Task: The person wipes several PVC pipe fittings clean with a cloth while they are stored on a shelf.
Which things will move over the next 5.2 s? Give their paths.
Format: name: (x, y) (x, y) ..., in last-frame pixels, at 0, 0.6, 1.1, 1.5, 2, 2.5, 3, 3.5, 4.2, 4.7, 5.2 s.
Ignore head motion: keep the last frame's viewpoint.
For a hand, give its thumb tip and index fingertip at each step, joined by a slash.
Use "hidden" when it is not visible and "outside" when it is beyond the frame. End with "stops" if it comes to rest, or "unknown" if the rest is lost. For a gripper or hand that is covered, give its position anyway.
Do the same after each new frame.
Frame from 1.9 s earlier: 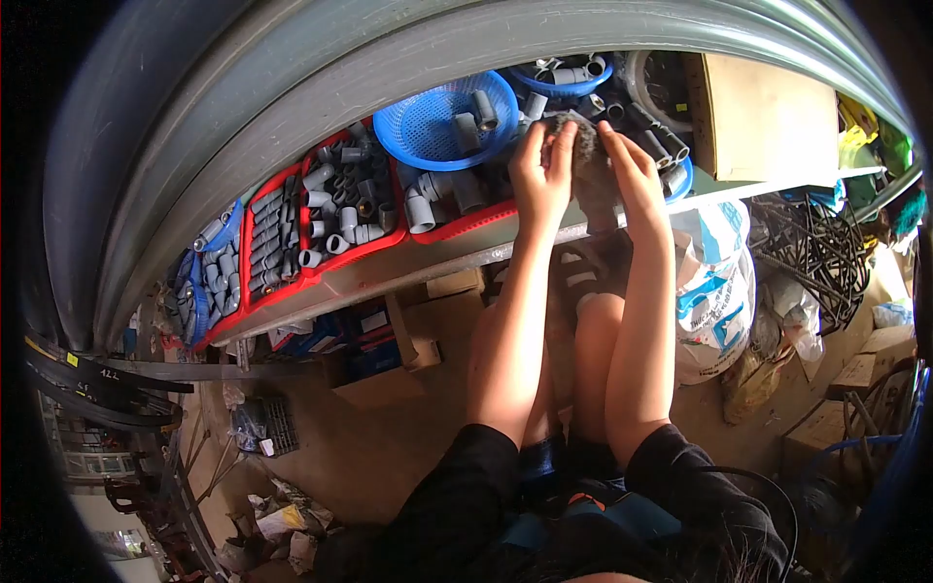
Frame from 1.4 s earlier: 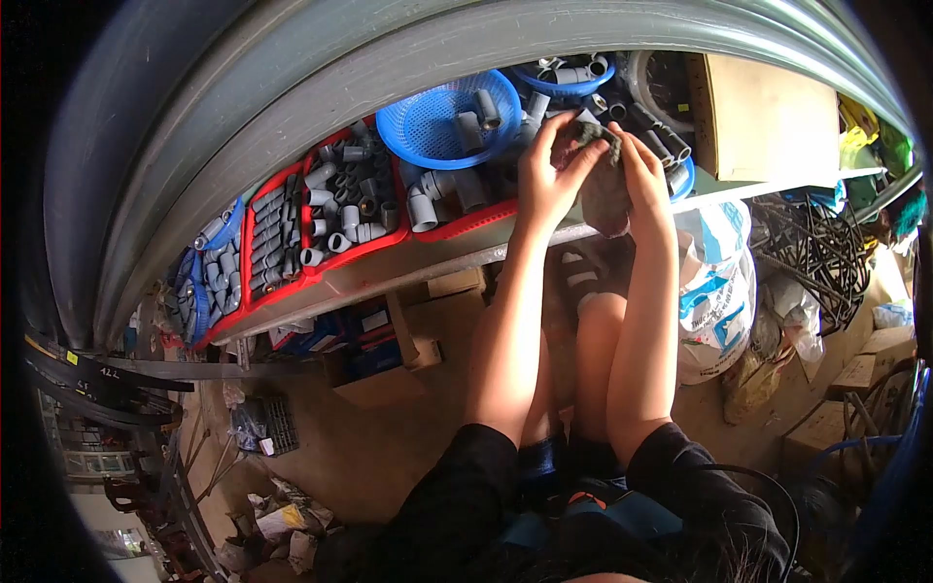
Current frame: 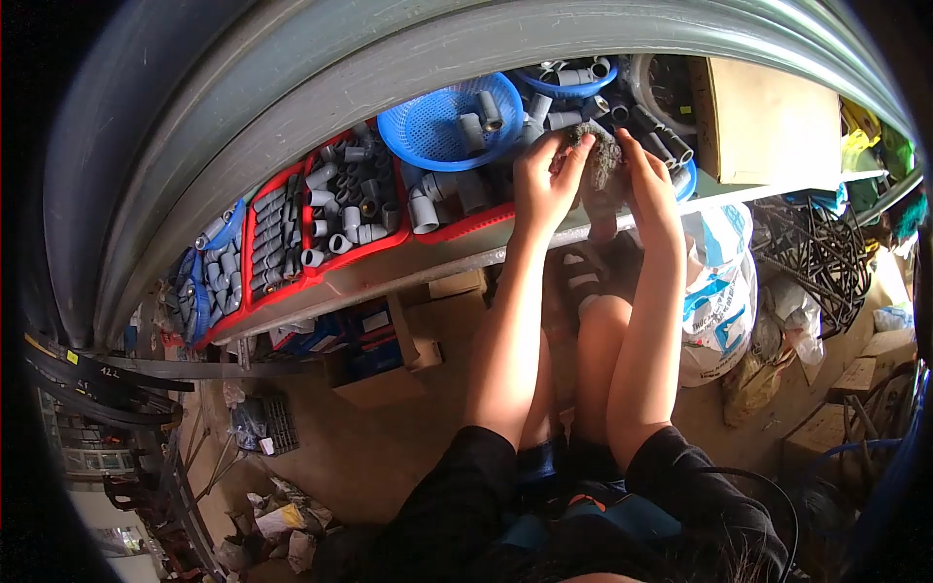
dirty grey-red cloth: (602, 172) (599, 174) (596, 172) (604, 175) (589, 162) (586, 186) (597, 207) (605, 211) (606, 231) (607, 244) (616, 197)
grey PVC pipe fitting: (598, 131) (591, 126) (590, 128) (599, 132) (609, 123) (600, 120) (589, 120) (579, 123) (579, 106) (438, 130) (438, 148)
left hand: (596, 149)/(581, 134) (597, 146)/(577, 125) (581, 140)/(574, 134) (602, 150)/(583, 122) (573, 134)/(567, 135) (559, 127)/(560, 134) (579, 138)/(578, 148) (577, 147)/(580, 157) (624, 168)/(611, 162) (637, 178)/(624, 188) (615, 157)/(597, 157)
right hand: (626, 134)/(606, 147) (623, 136)/(606, 142) (612, 142)/(600, 147) (627, 139)/(607, 141) (630, 134)/(611, 134) (621, 130)/(604, 126) (603, 136)/(593, 126) (601, 132)/(585, 129) (594, 109)/(597, 94) (444, 145)/(443, 129) (664, 134)/(673, 128)

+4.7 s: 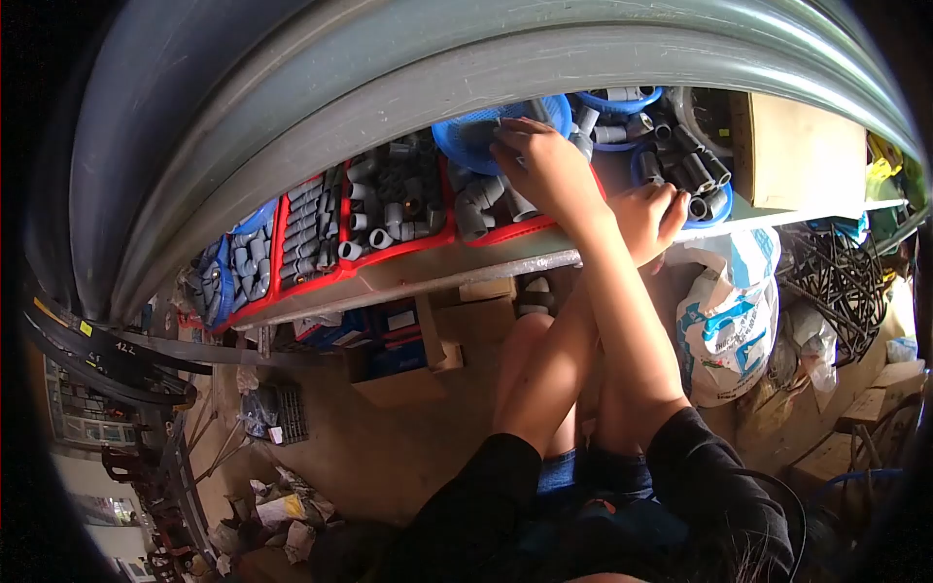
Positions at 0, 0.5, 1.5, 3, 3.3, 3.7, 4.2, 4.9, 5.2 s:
dirty grey-red cloth: (650, 259) (661, 214) (638, 187) (640, 176) (643, 179) (659, 168) (643, 174) (624, 163) (632, 165)
grey PVC pipe fitting: hidden hidden (686, 142) (655, 152) (650, 144) (646, 133) (653, 138) (633, 166) (641, 165)
left hand: (683, 197)/(669, 206) (663, 175)/(645, 174) (629, 150)/(621, 145) (639, 156)/(642, 151) (635, 157)/(636, 150) (660, 171)/(658, 162) (642, 164)/(642, 159) (624, 154)/(622, 153) (629, 160)/(626, 159)
right hand: (501, 149)/(500, 133) (707, 156)/(715, 150) (677, 139)/(686, 130) (656, 153)/(660, 143) (662, 152)/(650, 148) (675, 152)/(660, 141) (672, 147)/(661, 137) (643, 170)/(628, 158) (661, 166)/(640, 154)

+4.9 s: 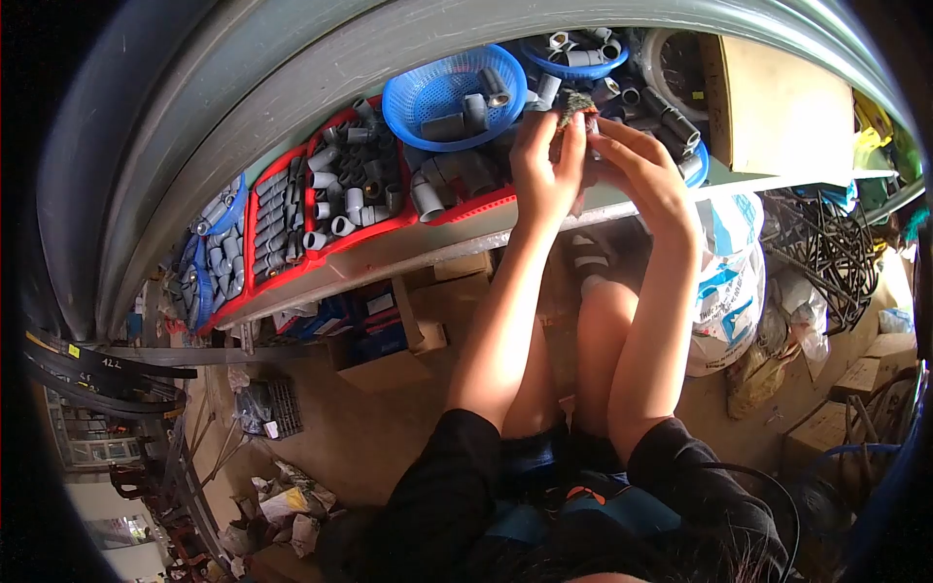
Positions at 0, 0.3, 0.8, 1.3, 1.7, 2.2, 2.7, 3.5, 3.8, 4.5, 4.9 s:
dirty grey-red cloth: (580, 128) (589, 130) (587, 133) (592, 146) (605, 135) (615, 139) (598, 129) (603, 161) (595, 174) (595, 167) (577, 165)
grey PVC pipe fitting: (592, 131) (600, 130) (601, 130) (608, 124) (614, 119) (620, 114) (616, 119) (626, 111) (630, 111) (624, 107) (601, 111)
left hand: (579, 119)/(578, 118) (585, 124)/(583, 124) (587, 126)/(584, 124) (584, 124)/(584, 126) (617, 136)/(605, 127) (631, 148)/(619, 130) (610, 134)/(601, 125) (610, 137)/(613, 139) (589, 126)/(598, 128) (601, 127)/(599, 125) (578, 121)/(577, 116)
right hand: (602, 135)/(588, 123) (622, 130)/(600, 118) (615, 128)/(598, 117) (617, 129)/(599, 121) (630, 122)/(607, 112) (645, 115)/(623, 106) (637, 111)/(623, 100) (636, 109)/(642, 103) (629, 116)/(642, 93) (622, 107)/(618, 108) (613, 116)/(601, 111)

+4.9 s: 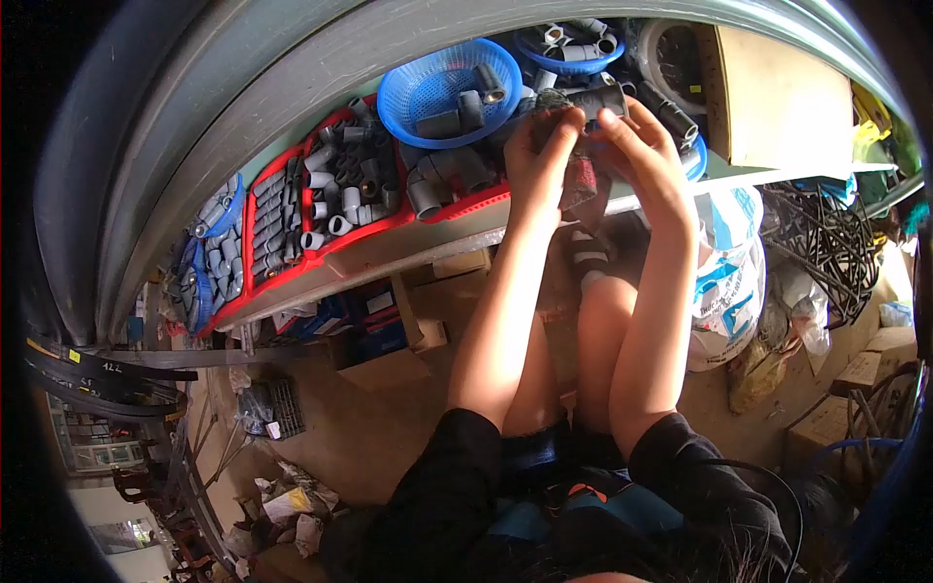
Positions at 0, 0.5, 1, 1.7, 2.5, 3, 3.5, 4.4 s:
dirty grey-red cloth: (573, 160) (574, 169) (604, 150) (588, 205) (571, 108) (591, 144) (607, 170) (598, 178)
grey PVC pipe fitting: (596, 105) (604, 91) hidden hidden hidden (443, 98) stops
grey PVC pipe fitting: hidden hidden hidden (677, 151) (586, 125) (613, 105) (629, 114) (617, 116)
left hand: (574, 115)/(572, 110) (538, 110)/(551, 113) (587, 145)/(606, 140) (604, 169)/(570, 162) (564, 112)/(564, 93) (595, 129)/(589, 117) (626, 146)/(623, 124) (614, 152)/(619, 141)
right hand: (609, 110)/(597, 105) (611, 107)/(610, 84) (473, 87)/(494, 54) (662, 157)/(678, 140) (609, 107)/(584, 107) (630, 106)/(614, 96) (651, 110)/(631, 90) (636, 113)/(619, 100)

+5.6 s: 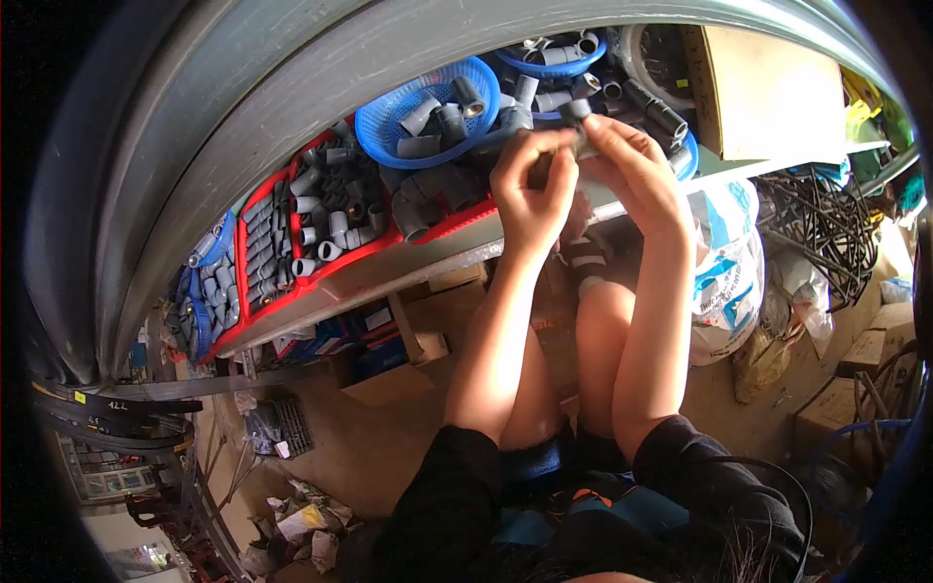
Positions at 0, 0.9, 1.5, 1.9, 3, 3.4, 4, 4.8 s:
dirty grey-red cloth: (569, 189) (568, 180) (554, 154) (555, 172) (564, 171) (552, 159) (553, 166) (556, 169)
left hand: (562, 149)/(569, 137) (574, 157)/(586, 147) (562, 137)/(562, 117) (556, 147)/(562, 136) (580, 153)/(587, 140) (568, 141)/(569, 126) (568, 147)/(568, 133) (558, 148)/(563, 135)
right hand: (599, 119)/(577, 118) (602, 121)/(579, 109) (598, 127)/(573, 119) (595, 133)/(574, 120) (605, 125)/(582, 124) (598, 129)/(576, 129) (597, 133)/(574, 125) (598, 139)/(577, 119)

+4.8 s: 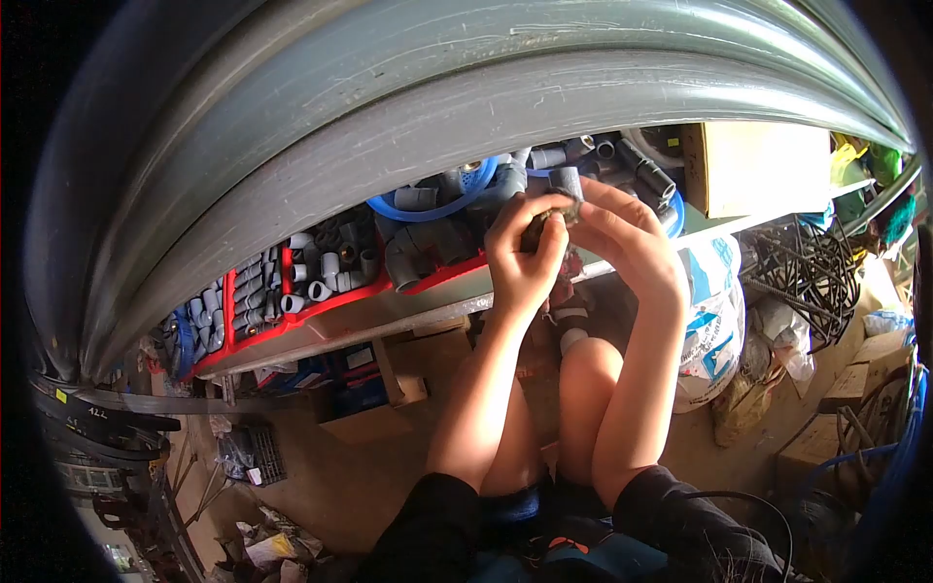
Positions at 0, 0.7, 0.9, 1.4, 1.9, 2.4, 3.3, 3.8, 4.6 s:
dirty grey-red cloth: (548, 233) (541, 221) (548, 231) (542, 226) (539, 215) (541, 210) (558, 273) (559, 264) (551, 245)
grey PVC pipe fitting: (567, 189) (563, 183) (563, 184) (565, 181) (568, 181) (570, 183) (416, 167) stops
grey PVC pipe fitting: hidden hidden hidden hidden hidden hidden hidden (636, 204) (559, 202)
left hand: (551, 213)/(558, 201) (552, 205)/(555, 183) (560, 215)/(568, 198) (553, 205)/(560, 188) (550, 200)/(556, 179) (553, 201)/(558, 182) (537, 215)/(554, 209) (535, 204)/(551, 196) (539, 200)/(536, 175)
right hand: (591, 207)/(572, 184) (591, 195)/(570, 176) (590, 196)/(569, 178) (596, 194)/(572, 179) (588, 198)/(564, 194) (587, 201)/(565, 194) (587, 171)/(602, 155) (623, 211)/(644, 207) (575, 200)/(558, 195)

